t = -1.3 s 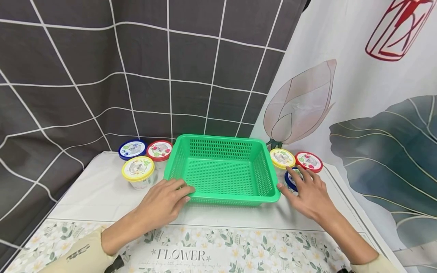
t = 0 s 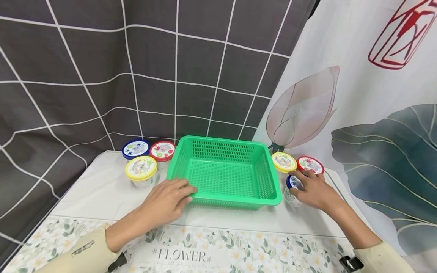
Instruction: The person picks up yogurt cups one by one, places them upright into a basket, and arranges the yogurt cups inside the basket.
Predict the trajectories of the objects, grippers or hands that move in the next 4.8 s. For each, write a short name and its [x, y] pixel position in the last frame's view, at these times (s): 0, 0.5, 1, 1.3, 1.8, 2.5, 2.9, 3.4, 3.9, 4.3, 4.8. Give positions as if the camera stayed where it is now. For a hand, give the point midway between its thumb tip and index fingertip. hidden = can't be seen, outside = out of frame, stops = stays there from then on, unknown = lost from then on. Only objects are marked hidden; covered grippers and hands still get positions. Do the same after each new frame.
yogurt cup with blue lid: [294, 190] [297, 196] [298, 194] [298, 188] [296, 184] [295, 175] [290, 171] [283, 171] [279, 172] [273, 171] [267, 172]
right hand: [294, 181] [294, 186] [294, 184] [296, 178] [295, 172] [296, 162] [292, 158] [287, 160] [280, 160] [274, 161] [266, 162]

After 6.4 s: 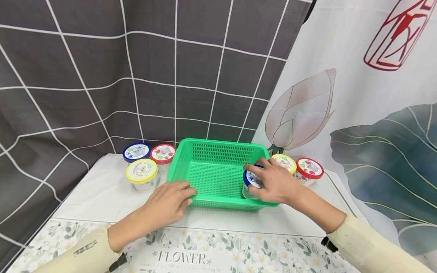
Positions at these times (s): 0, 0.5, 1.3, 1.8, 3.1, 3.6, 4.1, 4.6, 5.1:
right hand: [250, 177] [247, 179] [243, 184] [242, 186] [245, 178] [250, 175] [259, 173] [266, 170] [275, 166]

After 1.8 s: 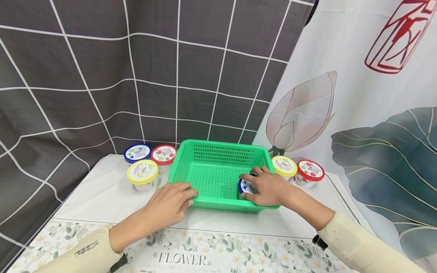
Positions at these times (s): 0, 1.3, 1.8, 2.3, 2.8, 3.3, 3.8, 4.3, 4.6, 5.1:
right hand: [243, 187] [246, 180] [251, 177] [260, 175] [267, 171] [276, 168] [284, 167] [291, 170] [296, 169] [302, 170]

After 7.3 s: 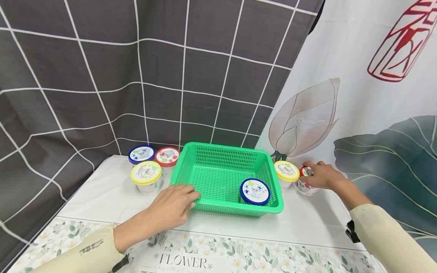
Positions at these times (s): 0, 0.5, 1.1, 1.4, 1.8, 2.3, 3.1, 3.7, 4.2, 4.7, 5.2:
yogurt cup with red lid: [309, 180] [315, 178] [321, 175] [320, 172] [313, 168] [305, 164] [291, 158] [281, 156] [271, 157] [262, 160] [257, 163]
right hand: [307, 173] [314, 169] [319, 164] [319, 160] [310, 156] [301, 153] [287, 147] [276, 146] [265, 148] [258, 153] [253, 157]

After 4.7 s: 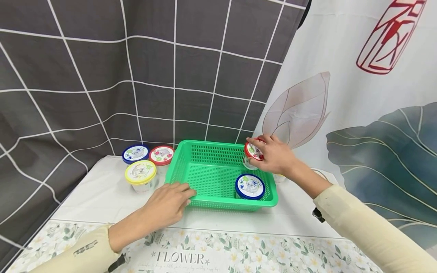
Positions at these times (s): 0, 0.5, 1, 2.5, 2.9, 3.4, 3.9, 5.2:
yogurt cup with red lid: [253, 155] [249, 158] [248, 160] [245, 166] stops
right hand: [252, 149] [248, 153] [246, 156] [239, 160] [238, 161] [238, 160] [238, 160] [251, 157]

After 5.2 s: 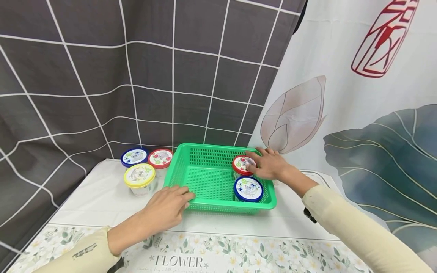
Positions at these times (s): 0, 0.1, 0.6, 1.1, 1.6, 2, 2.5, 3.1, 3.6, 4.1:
right hand: [249, 159] [251, 158] [257, 156] [265, 156] [270, 159] [272, 163] [271, 164] [271, 165] [271, 164] [275, 160]

